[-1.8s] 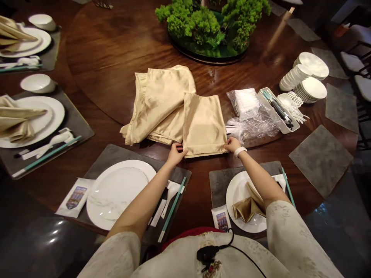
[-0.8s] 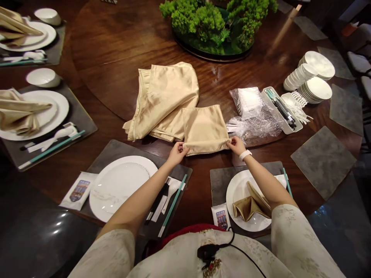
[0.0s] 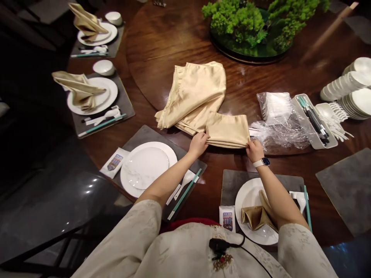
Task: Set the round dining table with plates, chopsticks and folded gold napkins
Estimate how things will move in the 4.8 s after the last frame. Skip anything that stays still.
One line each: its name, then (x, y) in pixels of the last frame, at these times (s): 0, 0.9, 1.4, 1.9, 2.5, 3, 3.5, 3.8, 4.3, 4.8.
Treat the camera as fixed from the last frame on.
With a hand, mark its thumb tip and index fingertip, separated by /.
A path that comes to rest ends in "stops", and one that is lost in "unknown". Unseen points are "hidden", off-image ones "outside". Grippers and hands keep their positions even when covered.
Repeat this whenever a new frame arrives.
gold cloth napkin: (228, 130) (227, 136) (226, 134) (219, 143) (225, 148) (219, 133) (221, 133) (221, 135) (220, 133) (225, 134)
left hand: (206, 143)/(210, 138) (210, 142)/(212, 140) (213, 142)/(214, 143) (215, 120)/(218, 113) (228, 142)/(232, 139) unknown
right hand: (248, 147)/(245, 145) (243, 142)/(242, 141) (237, 142)/(237, 143) (240, 155)/(231, 142) (237, 153)/(233, 152) (228, 132)/(229, 134) (229, 131)/(230, 132) (224, 132)/(225, 122) (225, 131)/(223, 127) (229, 147)/(228, 138)

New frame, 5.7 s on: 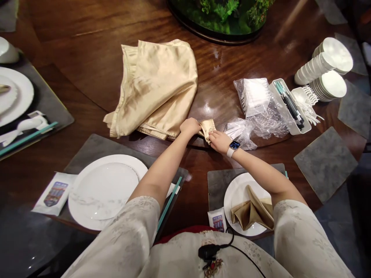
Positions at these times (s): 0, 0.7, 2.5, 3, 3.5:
gold cloth napkin: (207, 130) (189, 165) (110, 186) stops
left hand: (201, 127)/(198, 128) (171, 151)/(180, 149) (67, 169)/(80, 175) unknown
right hand: (211, 142)/(208, 138) (193, 173)/(191, 163) (125, 198)/(122, 200) (132, 227)/(138, 225) (200, 252)/(199, 232)

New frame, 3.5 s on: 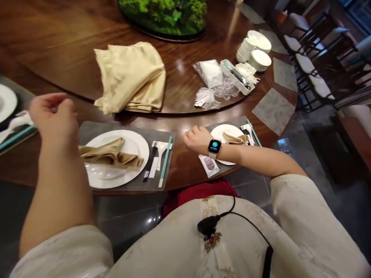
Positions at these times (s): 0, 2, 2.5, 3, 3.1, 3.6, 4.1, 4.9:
small white bowl: hidden hidden hidden (261, 42) (259, 73) (240, 134) (212, 133) (197, 135)
small white bowl: (251, 43) (251, 43) (259, 41) (270, 37) (271, 66) (256, 128) (270, 122) (249, 114)
right hand: (189, 138)/(188, 138) (251, 44)/(249, 49) unknown

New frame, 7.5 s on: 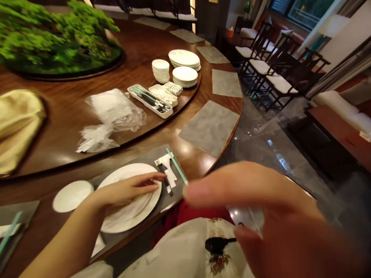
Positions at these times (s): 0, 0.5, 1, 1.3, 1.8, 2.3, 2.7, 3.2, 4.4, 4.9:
large white plate: (184, 57) (184, 57) (184, 57) (181, 60) (198, 61) (214, 104) (212, 123) (214, 122) (211, 126) (211, 126)
small white plate: (185, 73) (185, 73) (185, 73) (185, 73) (185, 72) (190, 109) (193, 139) (206, 128) stops

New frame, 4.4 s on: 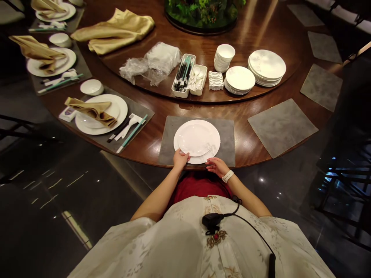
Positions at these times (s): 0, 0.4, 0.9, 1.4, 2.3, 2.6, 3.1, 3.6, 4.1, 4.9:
large white plate: (267, 64) (267, 64) (265, 68) (263, 71) (282, 85) (287, 116) (277, 127) stops
small white plate: (240, 78) (240, 78) (240, 78) (235, 82) (241, 99) (243, 126) (262, 131) (280, 126) (277, 125) (277, 126)
left hand: (189, 153)/(184, 148) (189, 154)/(181, 149) (225, 107)/(214, 105) (228, 91)/(216, 94) (235, 108)/(233, 108) (237, 136)/(235, 136) (258, 143)/(257, 143) (274, 135)/(273, 136) (270, 133)/(269, 136) (266, 134)/(257, 133)
right hand: (208, 160)/(208, 160) (220, 141)/(221, 142) unknown

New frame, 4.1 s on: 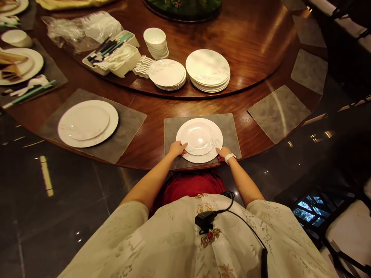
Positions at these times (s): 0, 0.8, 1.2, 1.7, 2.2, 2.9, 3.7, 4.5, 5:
small white bowl: (154, 37) (154, 37) (154, 37) (154, 37) (156, 37) (159, 39) (136, 69) (193, 120) (197, 132)
small white bowl: hidden hidden hidden hidden hidden hidden (138, 77) (151, 96) (159, 107)
left hand: (187, 144)/(186, 146) (185, 144)/(178, 139) (185, 144)/(178, 138) (151, 127)/(153, 127) (105, 119)/(120, 126) (113, 115)/(126, 123) (104, 78)/(116, 80) unknown
right hand: (214, 149)/(216, 153) (217, 143)/(222, 143) (218, 143)/(222, 143) (180, 93)/(183, 91) (164, 42)/(167, 41) (169, 41)/(171, 42) (140, 74)/(144, 73) (199, 118)/(204, 122) (199, 130)/(203, 132)

